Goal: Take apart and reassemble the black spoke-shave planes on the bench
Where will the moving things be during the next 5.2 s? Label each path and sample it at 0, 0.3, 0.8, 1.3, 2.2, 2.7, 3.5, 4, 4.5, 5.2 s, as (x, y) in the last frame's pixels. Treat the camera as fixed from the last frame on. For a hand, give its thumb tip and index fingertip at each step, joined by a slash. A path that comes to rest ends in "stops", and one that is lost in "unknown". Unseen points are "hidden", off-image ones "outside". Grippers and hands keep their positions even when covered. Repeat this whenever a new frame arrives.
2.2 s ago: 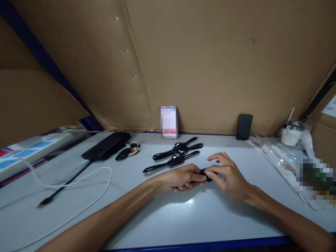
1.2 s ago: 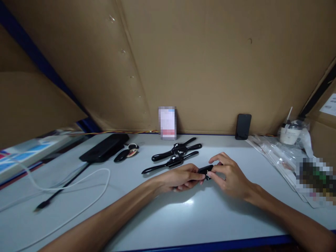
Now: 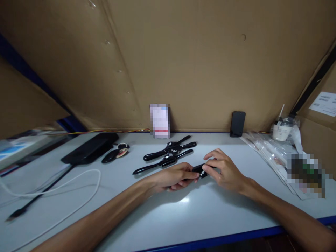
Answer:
black spokeshave plane: (201, 171) (201, 170) (200, 173) (201, 173) (202, 171) (212, 159) (202, 151) (217, 149) (213, 154) (207, 164)
black spokeshave plane: (167, 161) (167, 161) (167, 161) (167, 161) (167, 161) (176, 157) (193, 171) (192, 170) (189, 159) (204, 149)
black spokeshave plane: (171, 150) (171, 150) (171, 150) (171, 150) (171, 150) (174, 149) (193, 162) (199, 160) (192, 152) (199, 142)
black spokeshave plane: (174, 145) (174, 145) (174, 145) (174, 145) (174, 145) (176, 144) (191, 157) (196, 157) (194, 148) (205, 138)
black spokeshave cap iron with blade: (203, 174) (203, 173) (202, 176) (202, 176) (204, 174) (213, 159) (216, 152) (217, 148) (214, 153) (207, 162)
left hand: (207, 173)/(195, 182) (206, 173)/(195, 182) (207, 175)/(195, 183) (206, 175)/(195, 184) (205, 175)/(195, 183) (179, 142)/(178, 146) (204, 164)/(204, 150) (205, 180)/(209, 161) (203, 161)/(204, 149) (203, 159)/(203, 164)
right hand: (203, 166)/(203, 173) (205, 171)/(198, 169) (201, 177)/(204, 180) (204, 177)/(201, 174) (202, 166)/(205, 167) (217, 151)/(219, 159) (209, 154)/(205, 150) (227, 149)/(226, 149) unknown

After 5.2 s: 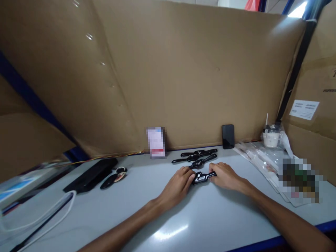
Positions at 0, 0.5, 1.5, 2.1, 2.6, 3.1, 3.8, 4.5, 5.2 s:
left hand: (194, 174)/(196, 180) (196, 184)/(189, 194) (198, 186)/(199, 190) (197, 189)/(197, 192) (196, 186)/(200, 187) (194, 184)/(199, 185) (194, 181)/(194, 185) stops
right hand: (214, 177)/(209, 175) (214, 177)/(210, 175) (199, 182)/(206, 186) (201, 182)/(203, 184) unknown

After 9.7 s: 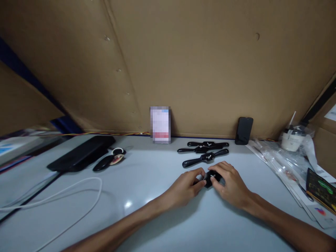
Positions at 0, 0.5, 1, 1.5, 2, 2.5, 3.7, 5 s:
black spokeshave plane: (211, 178) (211, 180) (212, 181) (209, 171) (188, 142) (175, 144) (182, 151) (180, 152)
black spokeshave cap iron with blade: (212, 177) (213, 176) (223, 166) (206, 213) (210, 196) (211, 195) (216, 187) (213, 184)
left hand: (207, 182)/(204, 183) (205, 182)/(205, 184) (206, 182)/(206, 186) (207, 173)/(203, 174) (182, 147)/(183, 149) (169, 147)/(171, 146) (178, 153)/(173, 158) (187, 156)/(192, 155)
right hand: (213, 177)/(207, 171) (213, 173)/(212, 174) (223, 164)/(222, 164) (207, 206)/(203, 213) (209, 192)/(207, 197) (212, 191)/(208, 196) (213, 182)/(212, 183) (217, 189)/(209, 178)

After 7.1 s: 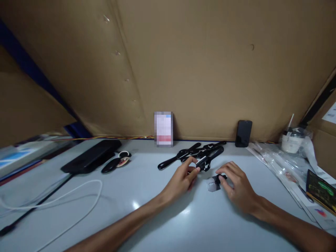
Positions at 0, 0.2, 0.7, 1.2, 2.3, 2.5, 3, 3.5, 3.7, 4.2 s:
black spokeshave plane: (203, 164) (210, 171) (210, 172) (209, 172) (210, 175) stops
left hand: (202, 167)/(198, 167) (206, 176)/(205, 174) (208, 179)/(206, 185) (209, 176)/(201, 186) (210, 177)/(200, 186) stops
right hand: (220, 174)/(216, 177) (213, 180)/(218, 184) (213, 179)/(218, 184) (215, 179)/(216, 181) (218, 179)/(216, 180) (217, 177)/(216, 181) (217, 180)/(208, 177) (218, 181)/(207, 179) (220, 181)/(209, 184) (220, 183)/(209, 186)

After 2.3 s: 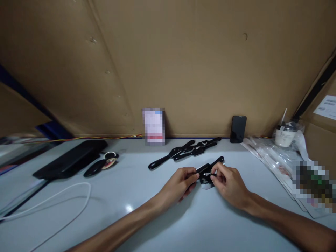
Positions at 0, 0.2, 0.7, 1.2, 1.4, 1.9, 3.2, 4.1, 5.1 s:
left hand: (205, 175)/(194, 184) (206, 176)/(194, 186) (205, 175)/(195, 184) (205, 175)/(194, 185) (204, 176)/(194, 185) (205, 177)/(195, 185) (202, 178)/(205, 173) (204, 177)/(203, 181) (203, 179)/(205, 178)
right hand: (213, 176)/(210, 177) (212, 174)/(211, 178) (212, 178)/(202, 175) (213, 178)/(202, 176) (215, 178)/(204, 182) (215, 180)/(203, 184) (213, 179)/(206, 180) (215, 177)/(206, 176) (211, 180)/(204, 178)

